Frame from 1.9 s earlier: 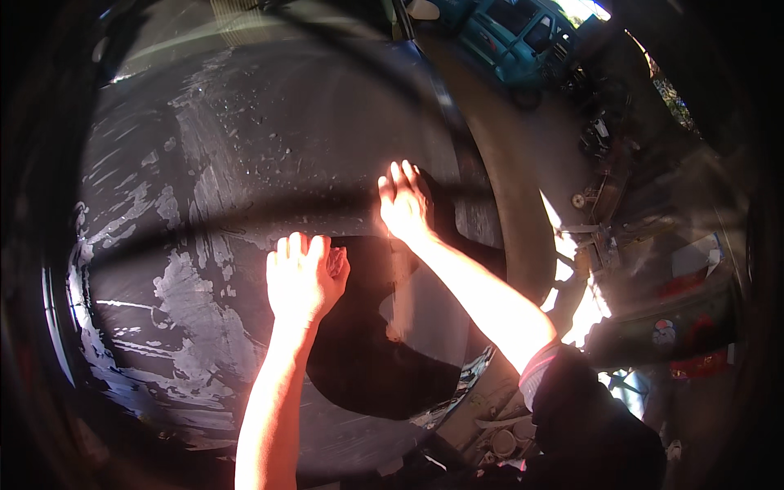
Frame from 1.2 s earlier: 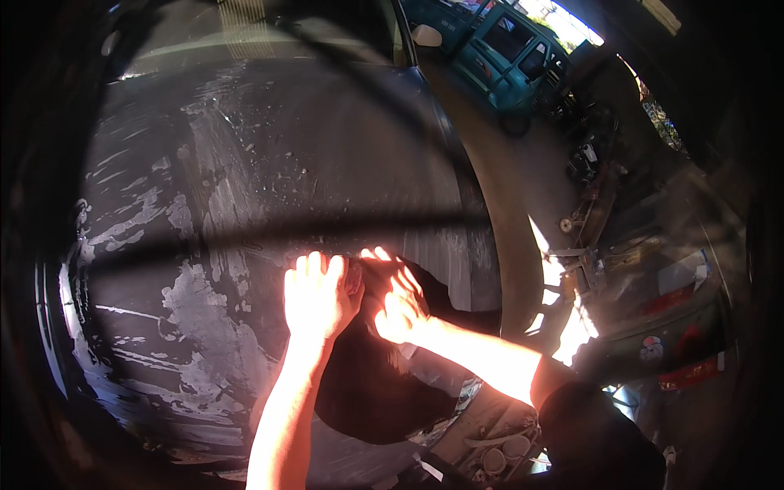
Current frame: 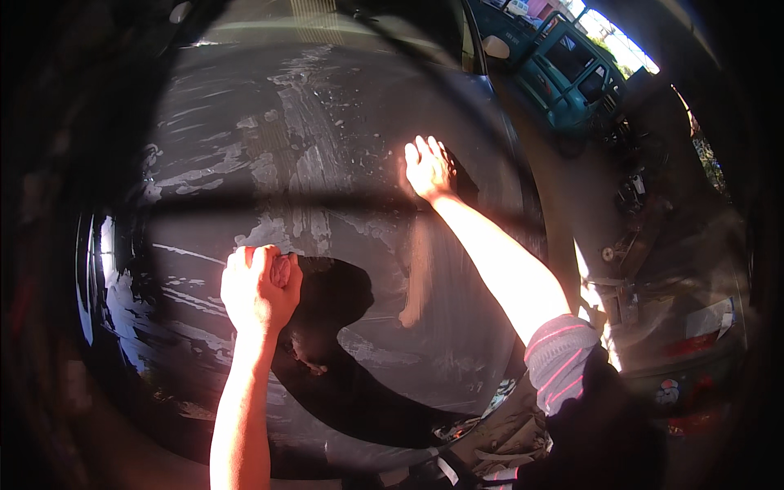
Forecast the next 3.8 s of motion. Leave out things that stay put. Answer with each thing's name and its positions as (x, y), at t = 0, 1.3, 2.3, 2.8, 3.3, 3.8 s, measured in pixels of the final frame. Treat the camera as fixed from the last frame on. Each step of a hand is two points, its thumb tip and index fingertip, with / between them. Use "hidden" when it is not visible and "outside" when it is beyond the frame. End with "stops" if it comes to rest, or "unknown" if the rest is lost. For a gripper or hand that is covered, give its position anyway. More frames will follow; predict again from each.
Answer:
sanding block wrapped in gray sandpaper: (423, 186) (396, 278) (468, 256) (382, 240) (271, 196) (459, 235)
pink rag: (279, 271) (276, 273) (240, 277) (221, 279) (238, 281) (227, 277)
left hand: (284, 261)/(268, 256) (284, 264)/(267, 258) (252, 266)/(240, 260) (239, 266)/(229, 259) (241, 269)/(232, 263) (239, 262)/(228, 257)
right hand: (398, 155)/(411, 143) (332, 233)/(331, 196) (469, 212)/(483, 199) (402, 196)/(412, 176) (269, 158)/(289, 137) (465, 195)/(480, 185)

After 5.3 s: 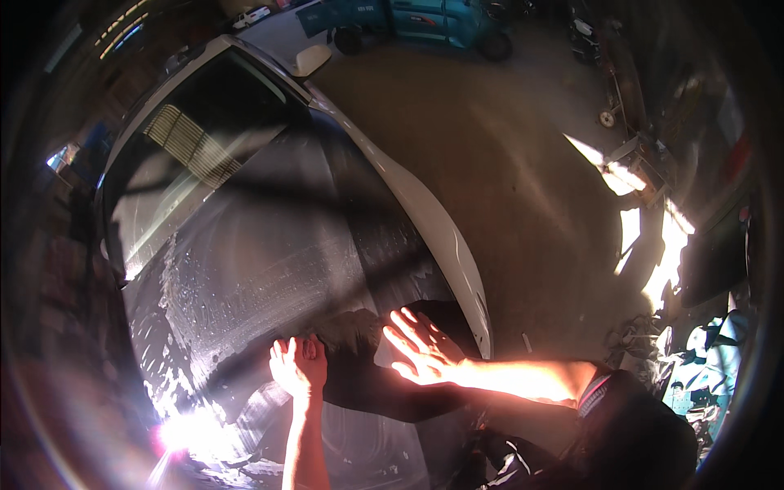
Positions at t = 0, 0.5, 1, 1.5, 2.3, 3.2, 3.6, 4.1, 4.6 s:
sanding block wrapped in gray sandpaper: (402, 355) (387, 310) (416, 230) (416, 230) hidden hidden hidden hidden hidden
pink rag: (306, 350) (335, 305) outside outside outside (199, 433) (199, 433) (199, 440) (228, 483)
small water bucket with blue handle: hidden hidden hidden (194, 447) (194, 447) (194, 447) (197, 442) (193, 450) outside
left hand: (311, 340)/(303, 349) (321, 325)/(311, 331) outside outside outside outside outside (156, 469)/(153, 463) (186, 471)/(187, 457)
right hand: (388, 349)/(382, 313) (335, 302)/(337, 275) (545, 318)/(545, 304) outside outside (197, 454)/(201, 453) (177, 435)/(185, 435) (192, 452)/(193, 456) outside

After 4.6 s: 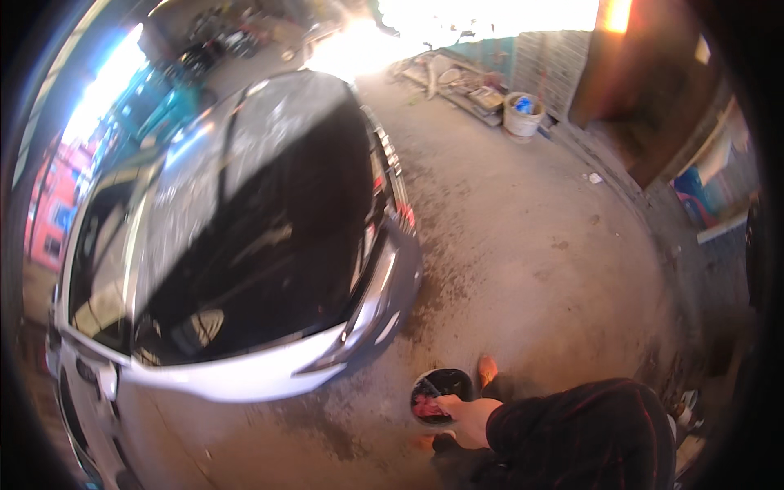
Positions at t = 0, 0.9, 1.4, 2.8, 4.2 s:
pink rag: (428, 407) (519, 200) (512, 187) (533, 190) (243, 139)
small water bucket with blue handle: (442, 397) (522, 182) (517, 166) (519, 169) hidden
left hand: (366, 414)/(345, 407) (440, 183)/(425, 182) (445, 164)/(433, 166) (414, 177)/(410, 186) (233, 107)/(229, 112)
right hand: (435, 402)/(439, 408) (529, 177)/(531, 183) (521, 163)/(522, 169) (524, 168)/(522, 172) (249, 110)/(239, 113)

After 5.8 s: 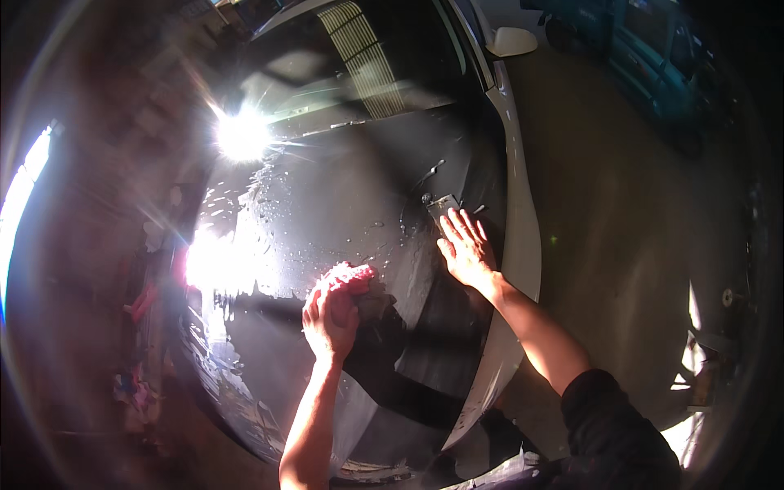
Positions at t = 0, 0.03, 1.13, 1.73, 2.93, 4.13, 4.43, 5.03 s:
sanding block wrapped in gray sandpaper: (448, 218) (445, 221) (424, 309) (403, 382) (476, 224) (442, 378) (480, 262) (471, 258)
pink rag: (344, 284) (348, 283) (358, 285) (356, 289) (424, 209) (405, 228) stops
left hand: (351, 311)/(328, 286) (355, 308)/(332, 283) (359, 307)/(337, 281) (363, 310)/(337, 280) (414, 229)/(397, 214) (362, 313)/(352, 291) (373, 308)/(364, 288) (365, 312)/(358, 292)
right hand: (438, 243)/(443, 217) (435, 253)/(440, 226) (411, 343)/(412, 311) (394, 401)/(391, 370) (464, 259)/(468, 237) (439, 397)/(443, 370) (467, 296)/(475, 271) (466, 273)/(470, 258)

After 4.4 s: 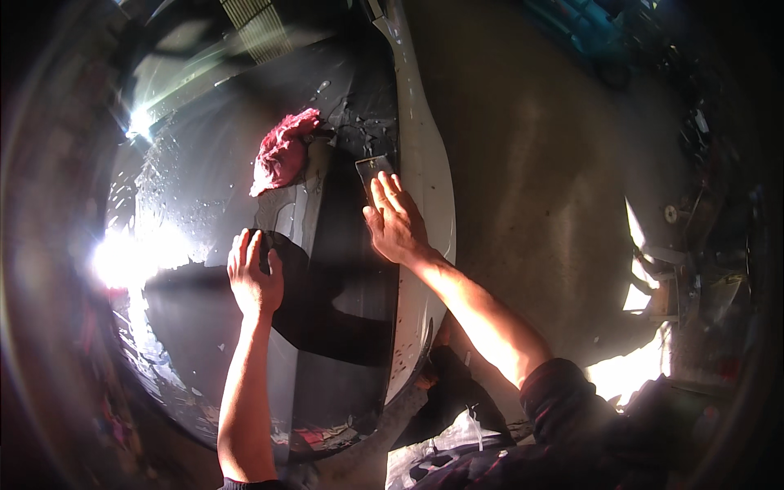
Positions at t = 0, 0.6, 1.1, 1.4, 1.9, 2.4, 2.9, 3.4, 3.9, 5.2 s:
sanding block wrapped in gray sandpaper: (377, 179) (367, 176) (368, 305) (404, 157) (387, 158) (402, 127) (362, 114) (365, 85) (356, 99) (359, 112)
pink rag: (283, 153) (283, 153) (283, 153) (283, 153) (283, 153) (283, 153) (283, 153) (295, 88) (312, 65) (282, 85)
left hand: (271, 252)/(257, 232) (264, 259)/(252, 239) (266, 262)/(253, 243) (280, 250)/(267, 229) (281, 254)/(267, 234) (287, 251)/(274, 231) (283, 270)/(264, 242) (303, 163)/(278, 140) (303, 132)/(294, 122) (292, 143)/(278, 131)
right hand: (369, 219)/(374, 190) (364, 193)/(368, 178) (343, 292)/(338, 257) (383, 131)/(395, 112) (358, 139)/(367, 114) (363, 116)/(373, 94) (344, 94)/(350, 77) (344, 69)/(352, 53) (341, 80)/(347, 62) (332, 100)/(335, 81)

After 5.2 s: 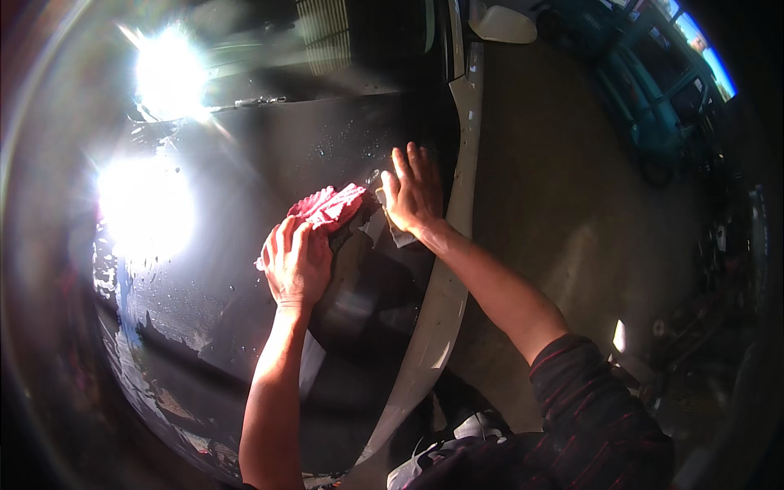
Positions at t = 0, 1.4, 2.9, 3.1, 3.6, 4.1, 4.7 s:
sanding block wrapped in gray sandpaper: (401, 214) (394, 301) (408, 255) (434, 196) (400, 233) (401, 220) (420, 167)
left hand: (314, 242)/(302, 226) (315, 253)/(310, 234) (316, 248)/(308, 230) (323, 243)/(315, 225) (318, 239)/(306, 222) (315, 238)/(303, 221) (299, 259)/(292, 239)
right hand: (375, 188)/(386, 161) (374, 276)/(378, 238) (396, 221)/(401, 187) (421, 173)/(438, 145) (382, 205)/(401, 175) (391, 186)/(402, 160) (402, 143)/(409, 121)

